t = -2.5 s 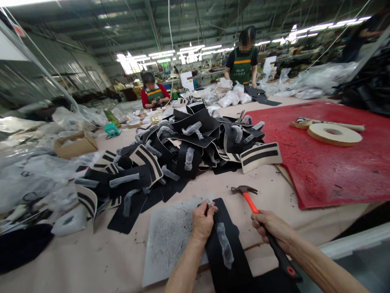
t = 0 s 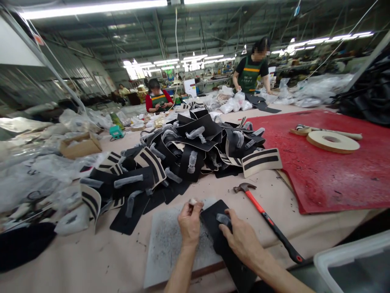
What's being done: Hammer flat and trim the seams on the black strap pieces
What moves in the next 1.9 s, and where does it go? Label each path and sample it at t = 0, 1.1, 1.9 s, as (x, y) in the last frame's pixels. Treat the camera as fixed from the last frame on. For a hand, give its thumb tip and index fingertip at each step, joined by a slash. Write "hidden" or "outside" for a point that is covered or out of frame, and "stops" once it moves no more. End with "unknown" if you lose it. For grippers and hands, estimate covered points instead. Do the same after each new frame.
small metal punch tool: (193, 203) (211, 205) (215, 210)
left hand: (200, 202)/(198, 203) (215, 206)/(216, 205) (219, 212)/(222, 210)
right hand: (225, 224)/(225, 212) (218, 231)/(216, 226) (255, 211)/(258, 220)

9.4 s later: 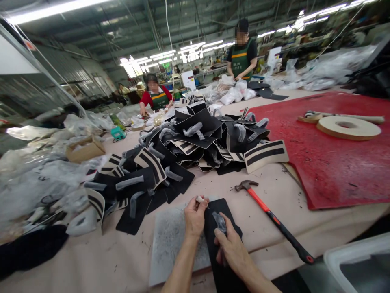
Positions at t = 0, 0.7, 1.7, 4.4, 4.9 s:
small metal punch tool: (200, 199) (206, 201) (213, 206) hidden hidden
black panel with wrapped handle: (223, 240) (224, 240) (229, 246) hidden hidden
left hand: (206, 201)/(203, 198) (211, 201)/(211, 201) (217, 209)/(218, 207) unknown
right hand: (217, 228)/(220, 214) (218, 225)/(215, 233) (264, 216)/(266, 211) unknown

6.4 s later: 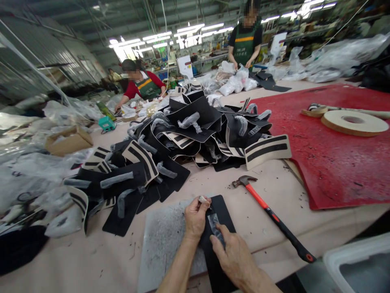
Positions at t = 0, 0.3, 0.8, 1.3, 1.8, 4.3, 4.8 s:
claw hammer with red and black handle: (268, 210) (268, 210) (270, 221) (255, 230) (262, 211) (253, 209) (253, 209)
small metal punch tool: (204, 200) (205, 201) (210, 204) (209, 207) (209, 203) hidden hidden
black panel with wrapped handle: (222, 240) (223, 241) (226, 248) (224, 247) (223, 244) hidden hidden
left hand: (207, 201)/(208, 201) (210, 202)/(210, 200) (214, 207)/(216, 207) (213, 209)/(215, 210) (213, 209)/(215, 211) unknown
right hand: (215, 236)/(214, 227) (214, 237)/(214, 227) (268, 222)/(269, 221) (256, 227)/(263, 234) (258, 227)/(261, 232) unknown

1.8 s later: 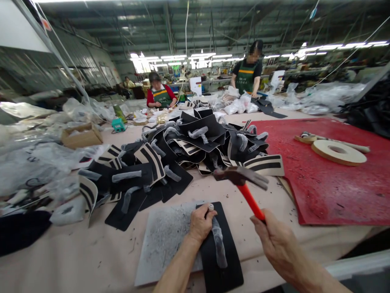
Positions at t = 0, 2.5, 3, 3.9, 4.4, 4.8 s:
claw hammer with red and black handle: (256, 210) (248, 217) stops
small metal punch tool: (210, 208) hidden hidden (180, 212) (189, 205) (204, 203)
black panel with wrapped handle: (125, 208) (125, 208) (126, 210) (210, 220) (215, 246) (217, 249)

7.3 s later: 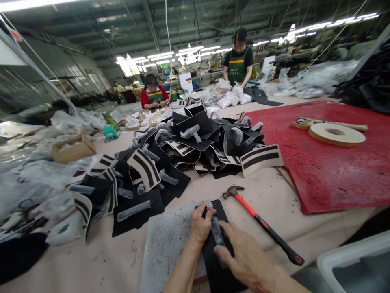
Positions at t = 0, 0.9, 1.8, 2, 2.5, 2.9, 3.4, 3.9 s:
claw hammer with red and black handle: (258, 218) (258, 218) (258, 218) (258, 218) (258, 218) (258, 218) (253, 224) (294, 187)
small metal punch tool: (208, 207) (178, 218) (181, 215) (194, 208) (203, 207) (207, 212) stops
black panel with wrapped handle: (222, 246) (224, 273) (220, 253) (221, 252) (221, 250) (224, 253) (224, 256) (223, 253)
left hand: (213, 211)/(213, 206) (185, 217)/(185, 217) (188, 214)/(186, 211) (199, 209)/(196, 203) (207, 208)/(207, 207) (212, 214)/(213, 211) (212, 215)/(214, 212) (211, 215)/(214, 214)
right hand: (223, 241)/(221, 222) (225, 248)/(220, 245) (214, 231)/(216, 219) (211, 233)/(211, 223) (210, 233)/(211, 226) (233, 223)/(233, 214) (246, 214)/(248, 227) (263, 213)/(261, 218)

